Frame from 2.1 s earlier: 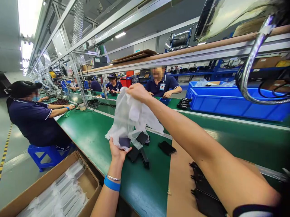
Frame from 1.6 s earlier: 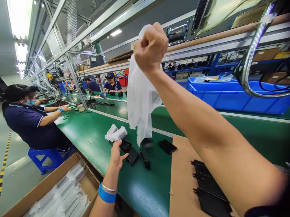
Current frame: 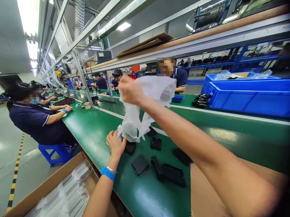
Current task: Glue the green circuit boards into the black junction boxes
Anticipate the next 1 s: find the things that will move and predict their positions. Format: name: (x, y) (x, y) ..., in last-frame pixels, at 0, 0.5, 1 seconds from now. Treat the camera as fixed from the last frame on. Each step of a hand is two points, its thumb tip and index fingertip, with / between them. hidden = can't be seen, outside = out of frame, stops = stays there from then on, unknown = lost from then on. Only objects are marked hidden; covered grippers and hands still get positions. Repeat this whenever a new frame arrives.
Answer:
white foam wrapping sheet: (143, 102) (142, 118) (117, 122)
black junction box: (121, 133) (112, 139) (110, 136)
left hand: (125, 138)/(120, 133) (112, 141)/(110, 136) (114, 137)/(98, 132)
right hand: (121, 91)/(121, 93) (114, 130)/(114, 127) (99, 111)/(100, 111)

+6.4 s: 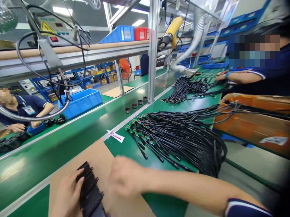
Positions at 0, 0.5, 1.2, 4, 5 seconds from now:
round green circuit board with cables: hidden (175, 84) (57, 198) (35, 188) (81, 168)
left hand: (82, 177)/(83, 172) (119, 154)/(121, 150) (60, 168)/(86, 166) outside (60, 192)/(64, 191)
right hand: (111, 185)/(118, 179) (169, 102)/(173, 104) unknown

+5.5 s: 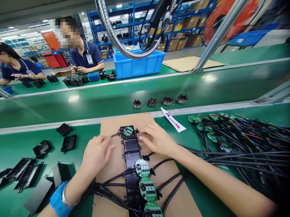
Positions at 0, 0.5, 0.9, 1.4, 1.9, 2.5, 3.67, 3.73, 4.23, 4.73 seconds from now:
round green circuit board with cables: (142, 168) (136, 150) (132, 143) stops
round green circuit board with cables: (148, 189) (148, 189) (148, 189) (148, 189) (151, 196) (135, 160) stops
round green circuit board with cables: (153, 210) (153, 210) (153, 210) (153, 210) (153, 210) (153, 210) (136, 182) stops
left hand: (112, 146)/(112, 141) (119, 156)/(118, 159) (115, 147)/(115, 148) (92, 152)/(99, 148) (119, 181)/(127, 180) (114, 162)/(115, 162) (112, 181)/(112, 185) (114, 184)/(115, 186) outside outside
right hand: (140, 140)/(140, 138) (143, 158)/(140, 148) (145, 143)/(142, 144) (147, 144)/(143, 145) (153, 195)/(154, 191) (154, 159)/(149, 162) (152, 179)/(145, 174) (152, 179)/(144, 173) outside (163, 199)/(164, 208)

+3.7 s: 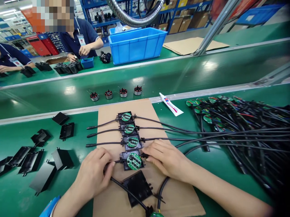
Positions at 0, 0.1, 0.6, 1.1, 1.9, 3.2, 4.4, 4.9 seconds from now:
white glue tube: (172, 105) (172, 105) (172, 105) (172, 105) (169, 107) (131, 113) (127, 100) (133, 100)
round green circuit board with cables: (134, 161) (133, 163) (133, 162) (133, 162) (135, 165) (127, 148) stops
round green circuit board with cables: (157, 215) (157, 215) outside (139, 195) (130, 167) stops
left hand: (112, 162)/(112, 165) (113, 164)/(115, 166) (118, 191)/(119, 193) outside (130, 161)/(133, 156) (124, 111)/(126, 127) (131, 136)/(133, 125) (131, 136)/(133, 125)
right hand: (149, 158)/(143, 154) (149, 158)/(142, 154) (171, 188)/(170, 194) (159, 174)/(159, 181) (167, 95)/(166, 102) (127, 125)/(113, 117) (114, 90)/(122, 101) (120, 89)/(127, 100)

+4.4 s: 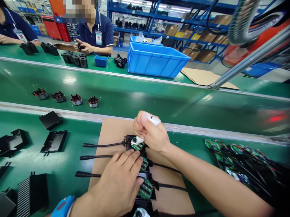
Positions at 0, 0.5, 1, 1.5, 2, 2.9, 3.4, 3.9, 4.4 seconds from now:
white glue tube: (149, 127) (158, 128) (154, 124) (156, 142) (152, 147) (156, 144) (169, 188) (173, 204) (180, 198)
left hand: (142, 178)/(145, 160) (141, 178)/(145, 160) (141, 178)/(145, 160) (137, 212)/(144, 181) (139, 214)/(144, 183) (137, 209)/(144, 182) outside outside outside
right hand: (142, 114)/(145, 129) (152, 114)/(153, 130) (147, 112)/(150, 126) (152, 129)/(153, 145) (145, 134)/(151, 149) (149, 134)/(152, 148) (163, 163)/(165, 181) (163, 180)/(167, 196) (172, 177)/(174, 191)

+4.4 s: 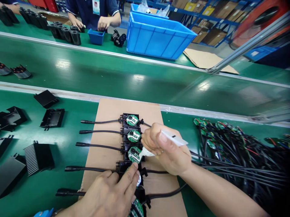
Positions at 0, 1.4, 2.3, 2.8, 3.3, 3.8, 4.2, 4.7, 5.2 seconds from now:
white glue tube: (163, 143) (153, 205) (167, 201) outside outside outside outside hidden hidden
left hand: (132, 193)/(138, 173) outside/(131, 199) outside/(131, 201) outside outside outside outside outside outside
right hand: (159, 134)/(160, 147) (153, 208)/(154, 211) (165, 199)/(166, 207) unknown

